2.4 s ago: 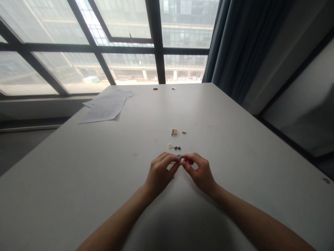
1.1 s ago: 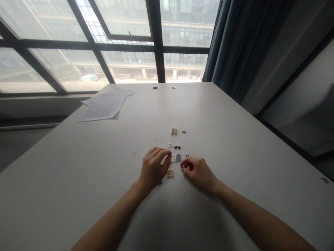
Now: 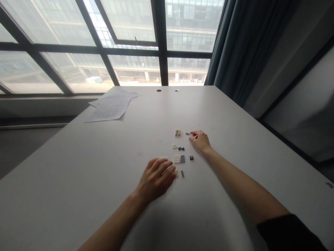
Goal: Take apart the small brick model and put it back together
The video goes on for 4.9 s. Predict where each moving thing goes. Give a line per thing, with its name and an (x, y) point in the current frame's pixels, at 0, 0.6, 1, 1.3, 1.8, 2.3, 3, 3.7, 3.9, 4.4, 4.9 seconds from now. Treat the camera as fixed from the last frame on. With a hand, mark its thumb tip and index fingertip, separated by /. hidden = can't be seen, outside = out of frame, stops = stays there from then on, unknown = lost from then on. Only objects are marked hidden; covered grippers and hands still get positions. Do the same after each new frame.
narrow gray brick: (188, 134) (185, 151) (181, 172) (179, 175) (179, 174) (180, 177) (179, 177) (180, 176) (180, 175) (180, 174) (185, 166)
left hand: (173, 174)/(177, 169) (177, 179)/(180, 173) (175, 181)/(182, 177) (175, 181)/(180, 179) (174, 181)/(179, 181) (177, 185)/(180, 185) (176, 186)/(180, 185) (176, 185)/(181, 181) (176, 185)/(181, 182) (176, 184)/(179, 182) (177, 181)/(179, 180)
right hand: (191, 138)/(191, 134) (188, 151)/(187, 151) (184, 176)/(182, 178) (184, 178)/(182, 180) (182, 179)/(182, 178) (180, 182)/(181, 177) (179, 183)/(181, 181) (179, 181)/(179, 178) (178, 183)/(179, 178) (181, 179)/(182, 173) (189, 171)/(186, 167)

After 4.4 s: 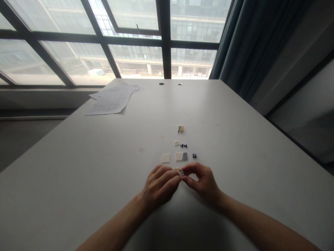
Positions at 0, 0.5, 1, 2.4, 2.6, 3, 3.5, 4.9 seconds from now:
narrow gray brick: (182, 173) (187, 165) (187, 172) stops
white handle piece: (176, 143) (176, 143) (176, 143) (176, 143) (176, 143) (176, 143) hidden (189, 166)
left hand: (177, 182)/(181, 181) (178, 179)/(181, 179) (185, 187)/(187, 177) (185, 187)/(188, 178) (184, 185)/(187, 178) (179, 176)/(181, 172) (177, 144)/(176, 140) (187, 171)/(189, 173)
right hand: (183, 178)/(183, 172) (191, 169)/(188, 165) (189, 173)/(186, 172) (189, 175)/(186, 171) (188, 175)/(185, 168) (191, 168)/(189, 165) (193, 163)/(191, 162) (191, 169)/(188, 164)

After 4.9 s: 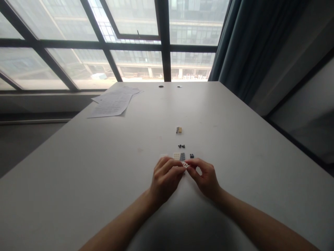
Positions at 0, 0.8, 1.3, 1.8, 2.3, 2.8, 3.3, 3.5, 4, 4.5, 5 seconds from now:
white handle piece: (185, 165) (188, 167) (191, 170) (191, 171) stops
tan and gray brick assembly: (179, 130) (179, 130) (179, 130) (179, 130) (179, 130) (182, 143) (187, 163) (183, 167) (185, 163) stops
left hand: (184, 170)/(186, 172) (185, 172)/(190, 168) (173, 164)/(178, 162) (174, 159)/(176, 157) (188, 133)/(177, 129) (181, 129)/(178, 129) (190, 163)/(186, 161) (185, 171)/(185, 168) (182, 163)/(183, 163) (182, 167)/(183, 160) (183, 167)/(183, 162)
right hand: (188, 168)/(185, 164) (188, 169)/(188, 161) (193, 173)/(191, 170) (191, 172)/(191, 167) (197, 155)/(197, 157) (197, 154)/(197, 157) (194, 157)/(192, 156) (185, 167)/(185, 165) (189, 166)/(189, 163) (189, 169)/(188, 164) (189, 169)/(187, 164)

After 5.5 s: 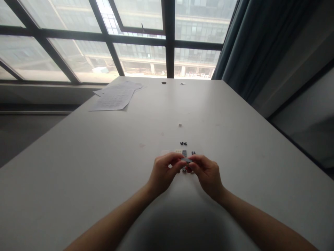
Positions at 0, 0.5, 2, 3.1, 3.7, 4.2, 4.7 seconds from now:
tan and gray brick assembly: (187, 160) (186, 160) (181, 178) (177, 183) stops
small white brick: (180, 125) (180, 125) (180, 125) (180, 125) (180, 125) (180, 125) (177, 133)
left hand: (185, 162)/(184, 162) (185, 157)/(184, 160) (182, 173)/(180, 177) (166, 145)/(164, 150) (162, 142)/(160, 146) (177, 130)/(179, 124) (178, 129)/(181, 130)
right hand: (190, 164)/(189, 159) (190, 161)/(188, 155) (183, 184)/(178, 170) (179, 189)/(177, 180) (175, 193)/(176, 178) (202, 149)/(201, 149) (201, 149)/(199, 149)

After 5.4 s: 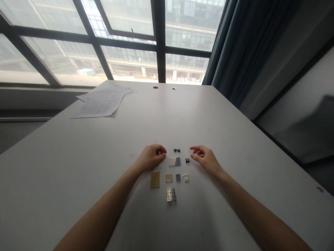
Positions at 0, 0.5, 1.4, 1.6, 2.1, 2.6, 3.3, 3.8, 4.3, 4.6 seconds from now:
black axle piece: (177, 151) (178, 150) (177, 151) (177, 151) (177, 151) (177, 151) (177, 150) (194, 144) (198, 143) (198, 143)
black square brick: (187, 160) (187, 160) (187, 160) (187, 160) (187, 160) (187, 159) (202, 144) (205, 143) stops
left hand: (165, 155)/(166, 154) (173, 149)/(177, 148) (174, 151)/(175, 152) (174, 151)/(175, 152) (168, 142)/(167, 143) (155, 157)/(156, 156) (176, 151)/(178, 150) (192, 144)/(194, 144) (196, 141)/(196, 136) (170, 149)/(171, 146)
right hand: (191, 155)/(189, 150) (184, 150)/(179, 148) (181, 151)/(179, 152) (180, 151)/(179, 151) (185, 144)/(184, 143) (188, 161)/(185, 158) (202, 145)/(200, 144) (205, 145)/(202, 143) (206, 143)/(203, 140) (197, 149)/(195, 144)

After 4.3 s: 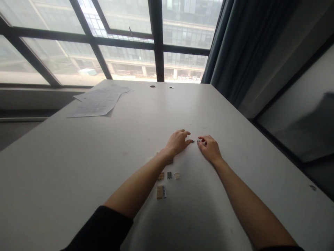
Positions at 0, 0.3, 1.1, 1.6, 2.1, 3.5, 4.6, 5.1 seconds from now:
white handle piece: (177, 176) (177, 176) (177, 176) (177, 176) (177, 176) (194, 151) stops
small white brick: (159, 152) (159, 152) (159, 152) (159, 152) (159, 152) (187, 149) stops
white studded plate: (165, 160) (165, 160) (169, 159) (197, 150) stops
gray studded plate: (171, 160) (171, 160) (175, 158) (202, 151) (204, 150) hidden (204, 151) (204, 151)
left hand: (190, 140)/(190, 135) (163, 148)/(164, 144) (168, 162)/(169, 158) (196, 155)/(195, 151) (194, 154)/(193, 145) (186, 150)/(188, 147) (148, 156)/(148, 150) (161, 180)/(164, 172)
right hand: (200, 142)/(198, 138) (191, 148)/(189, 143) (176, 161)/(173, 156) (203, 154)/(200, 150) (205, 152)/(202, 146) (193, 153)/(193, 150) (179, 173)/(176, 166) (173, 178)/(170, 171)

